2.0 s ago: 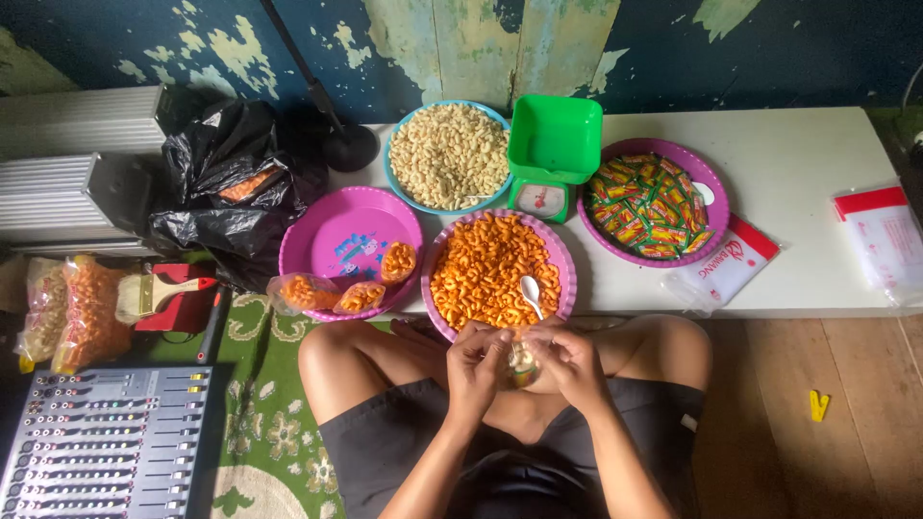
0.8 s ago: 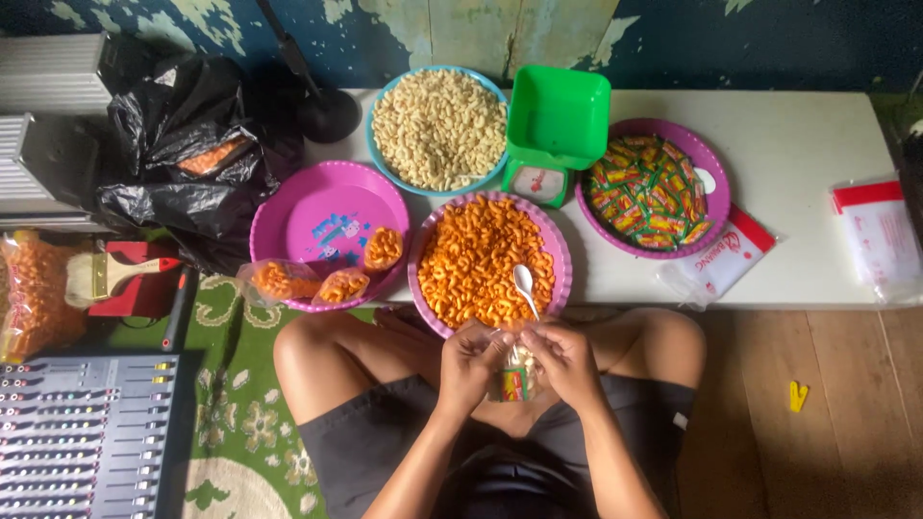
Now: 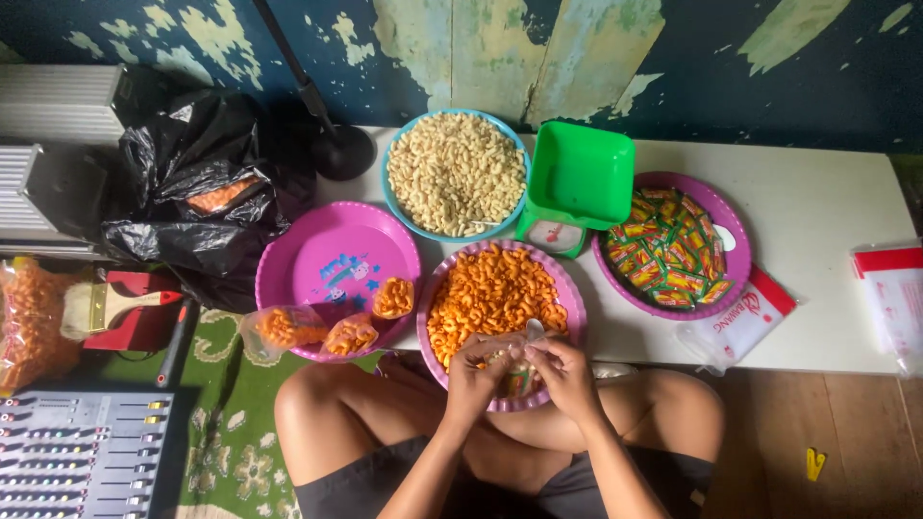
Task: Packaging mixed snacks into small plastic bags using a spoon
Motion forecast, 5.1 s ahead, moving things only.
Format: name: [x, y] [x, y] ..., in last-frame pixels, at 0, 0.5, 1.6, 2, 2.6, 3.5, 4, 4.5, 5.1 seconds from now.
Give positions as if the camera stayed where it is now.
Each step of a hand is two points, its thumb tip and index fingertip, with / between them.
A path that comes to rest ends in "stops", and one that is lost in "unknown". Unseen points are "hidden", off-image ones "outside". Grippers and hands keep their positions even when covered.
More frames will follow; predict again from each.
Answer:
small clear plastic bag of pale snacks: [521, 371] [521, 358] [514, 377] [519, 369] [513, 361] [501, 341] [499, 339] [503, 336] [502, 355]
white plastic spoon: [535, 330] [535, 330] [542, 349] [540, 337] [539, 271] [502, 218] [492, 211] [500, 241] [539, 349]
left hand: [520, 351]/[522, 341] [520, 342]/[515, 339] [496, 362]/[498, 347] [495, 365]/[494, 351] [488, 362]/[494, 356] [484, 347]/[490, 343] [482, 348]/[487, 344] [481, 342]/[486, 345] [484, 340]/[483, 347]
right hand: [528, 352]/[523, 353] [540, 347]/[538, 331] [536, 386]/[529, 376] [545, 369]/[552, 363] [545, 287]/[538, 274] [501, 221]/[494, 209] [487, 215]/[483, 202] [503, 245]/[495, 236] [567, 371]/[546, 349]

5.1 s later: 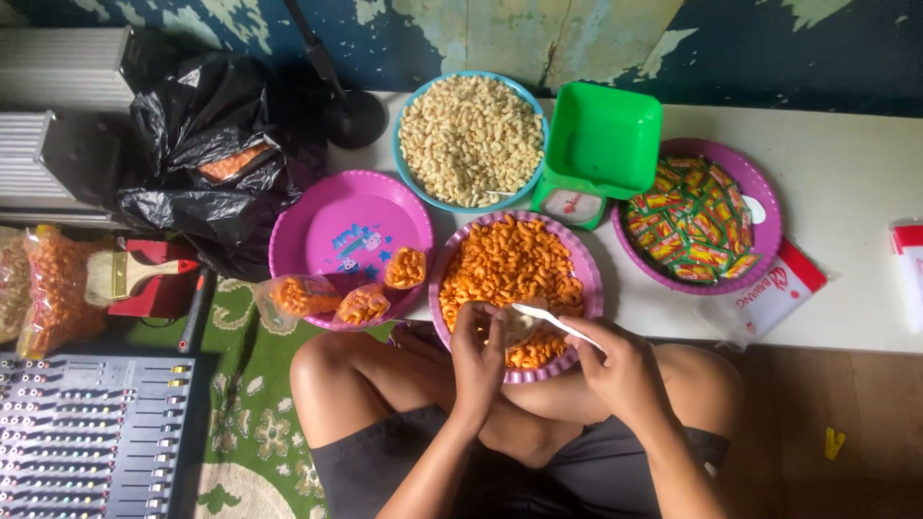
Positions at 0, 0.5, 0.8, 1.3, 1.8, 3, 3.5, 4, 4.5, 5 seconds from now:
white plastic spoon: [554, 321] [554, 332] [551, 335] [550, 329] [578, 276] [511, 192] [541, 249] [562, 327] [551, 346] [551, 343]
left hand: [498, 310]/[497, 317] [509, 320]/[506, 318] [510, 323]/[507, 322] [507, 321]/[504, 320] [500, 324]/[494, 315] [493, 305]/[495, 307] [492, 312]/[496, 314] [500, 307]/[499, 313] [506, 322]/[506, 326] [509, 334]/[505, 330]
right hand: [583, 343]/[562, 321] [560, 336]/[549, 320] [555, 338]/[545, 332] [562, 332]/[548, 336] [600, 287]/[593, 279] [522, 194]/[522, 186] [561, 250]/[560, 249] [582, 340]/[575, 326] [564, 355]/[551, 346] [563, 349]/[546, 348]

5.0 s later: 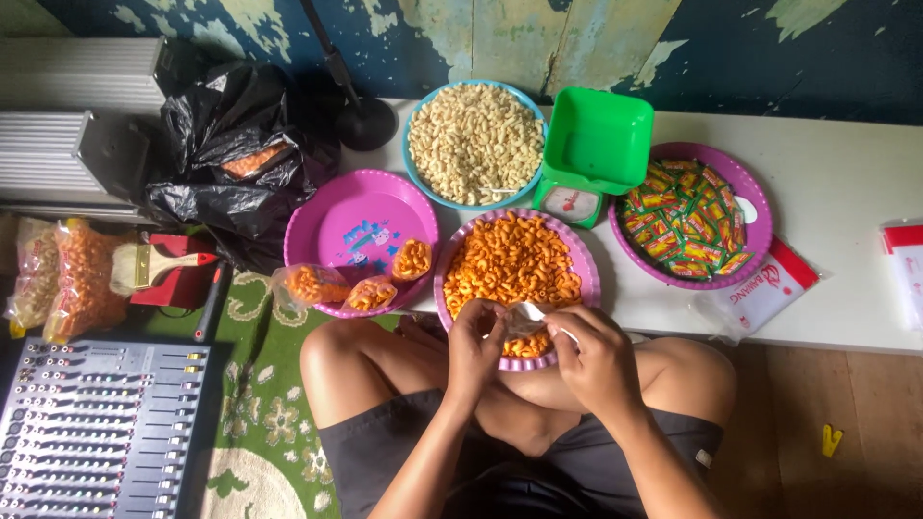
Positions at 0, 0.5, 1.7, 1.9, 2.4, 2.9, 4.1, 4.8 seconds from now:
small clear plastic bag of pale snacks: [521, 323] [523, 324] [518, 326] [509, 328] [515, 324] [524, 335] [530, 353] [533, 367]
white plastic spoon: [547, 320] [547, 321] [558, 291] stops
left hand: [508, 317]/[505, 312] [509, 329]/[509, 317] [510, 328]/[510, 317] [498, 329]/[498, 311] [485, 324]/[477, 298] [520, 321]/[513, 324] [515, 324]/[515, 340] [520, 330]/[516, 336]
right hand: [557, 325]/[541, 323] [558, 326]/[544, 326] [537, 324]/[527, 318] [535, 323]/[523, 320] [543, 318]/[533, 318] [554, 320]/[546, 323] [555, 324]/[546, 330] [545, 332]/[541, 336]

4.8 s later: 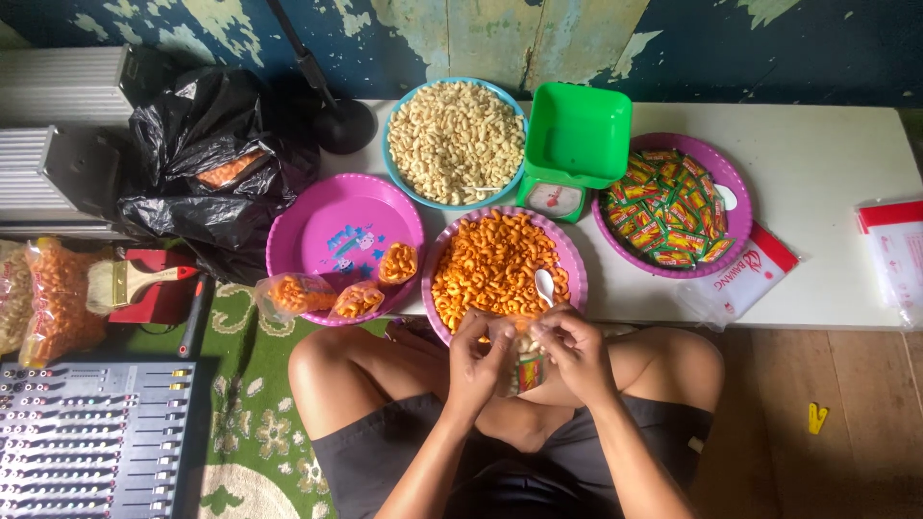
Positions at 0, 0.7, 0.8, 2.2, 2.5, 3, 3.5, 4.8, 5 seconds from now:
small clear plastic bag of pale snacks: [525, 363] [525, 368] [525, 367] [525, 334] [522, 321] [523, 317] [525, 316] [521, 308] [519, 304]
white plastic spoon: [547, 288] [547, 288] [547, 288] [547, 288] [547, 288] [547, 288] [552, 300] [562, 270] [564, 267]
left hand: [510, 327]/[507, 333] [520, 337]/[522, 331] [523, 339]/[525, 328] [508, 311]/[512, 315] [517, 318]/[514, 310] [521, 319]/[509, 302] [503, 313]/[505, 307] [494, 306]/[502, 305] [492, 304]/[501, 300]
right hand: [535, 328]/[532, 332] [539, 328]/[536, 337] [538, 329]/[534, 337] [548, 322]/[539, 314] [541, 322]/[537, 306] [537, 308]/[542, 297] [566, 307]/[575, 302] [578, 275]/[576, 270] [581, 272]/[572, 267]

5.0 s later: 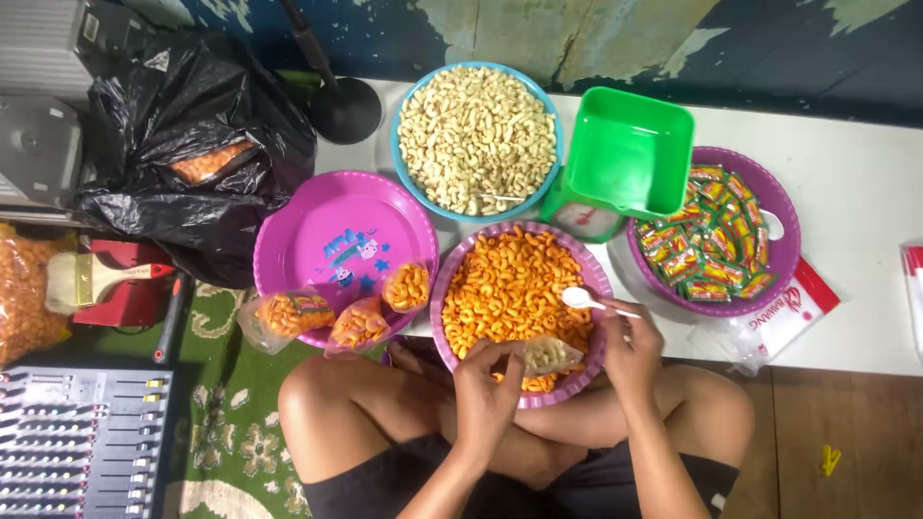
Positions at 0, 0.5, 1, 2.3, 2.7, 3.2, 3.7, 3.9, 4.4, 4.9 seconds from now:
small clear plastic bag of pale snacks: [547, 356] [521, 328] [515, 318] [519, 331] [527, 343] [538, 341] stops
white plastic spoon: [593, 303] [539, 212] [516, 188] [573, 301] [577, 346] [568, 360] [573, 359] [566, 358] [592, 325] [573, 315]
left hand: [517, 354]/[526, 348] [494, 333]/[504, 326] [485, 323]/[494, 313] [493, 330]/[503, 328] [505, 339]/[514, 330] [514, 343]/[522, 333] [515, 344]/[524, 335] [514, 347]/[521, 334] [511, 348]/[520, 337] [512, 349]/[519, 341]
right hand: [613, 311]/[602, 304] [554, 226]/[548, 211] [526, 195]/[519, 186] [607, 316]/[593, 301] [606, 369]/[591, 350] [587, 380]/[570, 362] [591, 378]/[575, 360] [581, 377]/[568, 359] [607, 345]/[602, 325] [592, 348]/[593, 324]

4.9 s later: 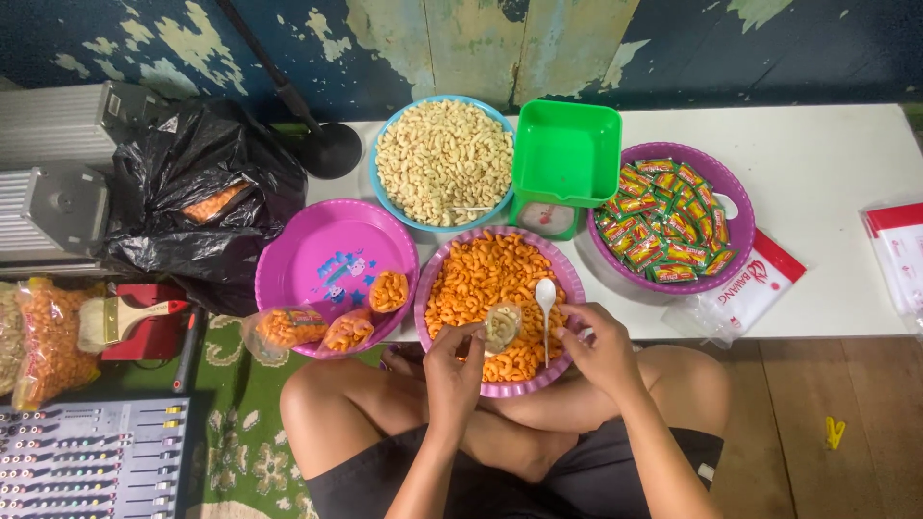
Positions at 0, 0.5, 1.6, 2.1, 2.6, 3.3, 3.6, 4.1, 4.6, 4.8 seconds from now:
small clear plastic bag of pale snacks: [500, 327] [495, 337] [522, 413] [521, 421] [520, 413] [517, 414] [517, 390] [507, 347] stops
left hand: [479, 332]/[486, 326] [475, 334]/[470, 320] [515, 388]/[518, 373] [515, 388]/[517, 376] [509, 378]/[514, 371] [513, 377]/[517, 382] [506, 365]/[516, 357] [496, 349]/[505, 322] [488, 341]/[505, 323] [495, 349]/[511, 325]
right hand: [561, 331]/[559, 309] [510, 327]/[512, 330] [528, 380]/[523, 377] [523, 395]/[520, 387] [528, 393]/[526, 377] [522, 395]/[527, 391] [532, 367]/[527, 368] [535, 342]/[522, 339] [538, 336]/[524, 331] [540, 334]/[527, 330]

